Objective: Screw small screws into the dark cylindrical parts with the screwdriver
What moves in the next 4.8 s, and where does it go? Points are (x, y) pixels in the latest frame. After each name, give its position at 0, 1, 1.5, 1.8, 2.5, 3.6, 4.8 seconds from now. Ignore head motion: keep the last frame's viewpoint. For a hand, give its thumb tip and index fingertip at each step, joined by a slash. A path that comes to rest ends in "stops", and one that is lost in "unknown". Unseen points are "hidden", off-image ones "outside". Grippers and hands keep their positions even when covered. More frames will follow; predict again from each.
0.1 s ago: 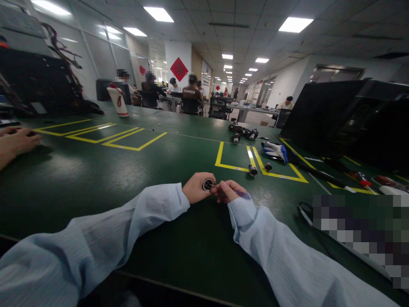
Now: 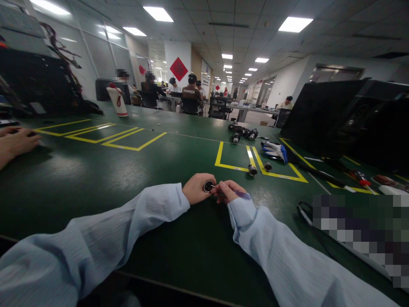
purple-handled screwdriver: (235, 193) (237, 191) (235, 191) (235, 191) (235, 192) (237, 193) (240, 165)
dark cylindrical part with shaft: (208, 186) (207, 184) (208, 186) (208, 186) (207, 184) (204, 179) (241, 156)
left hand: (215, 190)/(213, 190) (217, 190)/(213, 189) (217, 192)/(213, 191) (215, 191)/(214, 191) (215, 189)/(213, 188) (216, 183)/(211, 182) (220, 189)/(223, 168)
right hand: (220, 182)/(218, 189) (221, 181)/(219, 187) (221, 182)/(218, 188) (220, 182)/(218, 188) (220, 182)/(219, 190) (225, 183)/(221, 189) (239, 160)/(240, 157)

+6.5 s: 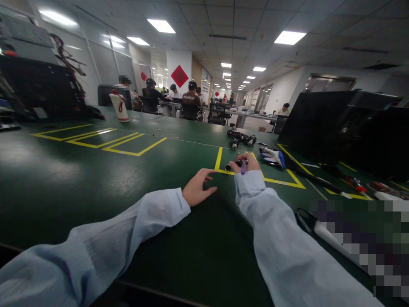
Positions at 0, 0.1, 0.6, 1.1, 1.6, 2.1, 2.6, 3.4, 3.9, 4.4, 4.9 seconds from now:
purple-handled screwdriver: (243, 168) (232, 180) (229, 205) (229, 207) (227, 210) (248, 192) (238, 197) (233, 202) (237, 207) (231, 218) (226, 223)
dark cylindrical part with shaft: (231, 166) (224, 173) (212, 203) (213, 203) (212, 197) (208, 188) (209, 191) (209, 193) (210, 193) stops
left hand: (216, 190)/(217, 174) (213, 193)/(215, 176) (213, 212)/(221, 199) (211, 210)/(220, 201) (210, 205)/(217, 205) (210, 197)/(211, 184) (210, 196)/(212, 184) (209, 197)/(212, 184) (212, 196)/(213, 187) stops
right hand: (232, 163)/(238, 162) (218, 175)/(225, 173) (213, 208)/(217, 201) (218, 208)/(217, 202) (218, 212)/(217, 208) (226, 187)/(224, 197) (220, 198)/(220, 207) (216, 199)/(216, 209) (220, 198)/(215, 203) (216, 204)/(211, 206) (216, 207)/(210, 209)

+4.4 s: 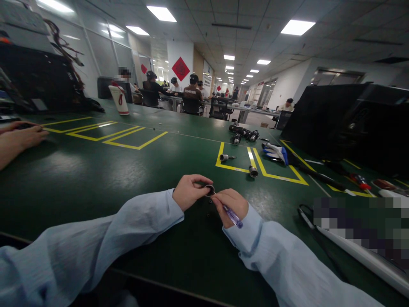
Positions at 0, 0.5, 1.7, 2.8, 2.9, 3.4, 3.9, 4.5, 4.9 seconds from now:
purple-handled screwdriver: (230, 213) (226, 218) (237, 194) (231, 206) (237, 203) (236, 194) (234, 194) (234, 202) (233, 206)
left hand: (212, 191)/(214, 184) (211, 190)/(213, 184) (208, 187)/(210, 178) (211, 190)/(212, 182) (211, 190)/(211, 181) (208, 186)/(209, 177) (208, 187)/(208, 177) (213, 190)/(212, 183) (211, 189)/(211, 185)
right hand: (215, 199)/(209, 201) (215, 202)/(209, 204) (224, 185)/(220, 199) (215, 195)/(210, 203) (219, 191)/(214, 201) (216, 187)/(217, 200) (219, 187)/(219, 202) (217, 192)/(212, 199) (215, 195)/(209, 202)

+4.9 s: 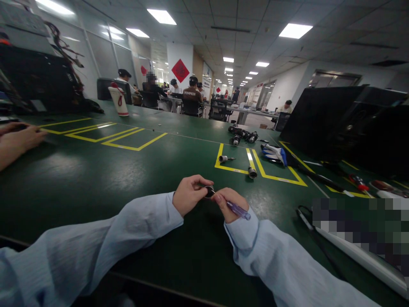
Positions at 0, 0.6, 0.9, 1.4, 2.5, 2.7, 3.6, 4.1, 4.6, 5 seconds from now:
purple-handled screwdriver: (233, 207) (228, 215) (230, 209) (231, 195) (232, 194) (235, 194) (235, 211) (234, 204) (235, 209) (234, 204)
dark cylindrical part with shaft: (209, 191) (208, 191) (209, 193) (192, 157) (200, 153) (208, 166) (203, 195) stops
left hand: (211, 190)/(212, 186) (209, 190)/(211, 186) (211, 191)/(212, 188) (196, 161)/(198, 155) (203, 158)/(204, 152) (212, 172)/(210, 164) (214, 199)/(207, 199) stops
right hand: (216, 196)/(209, 203) (211, 201)/(205, 203) (212, 196)/(206, 201) (214, 185)/(210, 194) (215, 186)/(211, 194) (231, 183)/(221, 193) (220, 206)/(220, 207) (222, 203)/(223, 203) (218, 205)/(221, 206) (222, 204)/(224, 203)

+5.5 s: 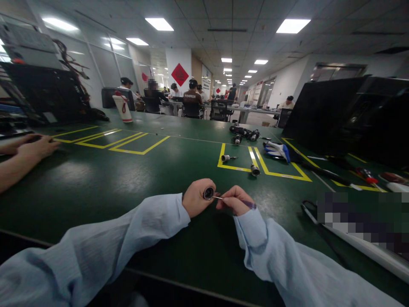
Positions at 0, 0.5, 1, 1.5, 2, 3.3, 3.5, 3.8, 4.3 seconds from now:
purple-handled screwdriver: (238, 202) (238, 199) (238, 199) (240, 208) (241, 201) (241, 205) (239, 210) (241, 201) (239, 210)
dark cylindrical part with shaft: (208, 194) (208, 192) (208, 193) (210, 197) (211, 200) (211, 198) (212, 201) stops
left hand: (218, 194)/(213, 196) (217, 195)/(213, 197) (217, 195)/(213, 197) (219, 201)/(214, 202) (220, 204)/(216, 204) (221, 205)/(216, 204) (222, 206)/(216, 206) stops
right hand: (223, 200)/(226, 199) (225, 198)/(228, 197) (225, 199)/(228, 198) (225, 203)/(225, 205) (229, 200)/(231, 201) (227, 202)/(228, 204) (227, 204)/(226, 208) (228, 200)/(230, 202) (227, 207)/(226, 211)

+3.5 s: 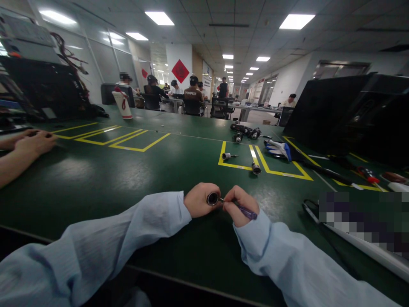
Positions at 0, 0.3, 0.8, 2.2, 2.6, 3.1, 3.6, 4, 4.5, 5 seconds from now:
purple-handled screwdriver: (240, 208) (243, 200) (241, 209) (244, 199) (245, 194) (246, 193) (240, 191) (238, 187) (232, 181) (217, 162)
dark cylindrical part with shaft: (213, 199) (212, 199) (213, 200) (213, 203) (211, 199) (210, 194) (211, 192) (207, 186) (200, 170) (195, 154)
left hand: (223, 204)/(217, 204) (222, 205)/(218, 204) (223, 206)/(218, 205) (223, 209)/(217, 209) (225, 207)/(218, 204) (225, 202)/(217, 200) (220, 191)/(219, 197) (214, 182)/(215, 189) (205, 162)/(205, 168) (196, 148)/(198, 150)
right hand: (228, 202)/(227, 206) (229, 199)/(231, 200) (228, 205)/(228, 209) (229, 201)/(231, 201) (233, 197)/(236, 195) (235, 194)/(237, 193) (239, 191)/(240, 190) (242, 187)/(245, 186) (233, 182)/(235, 179) (213, 159)/(216, 158)

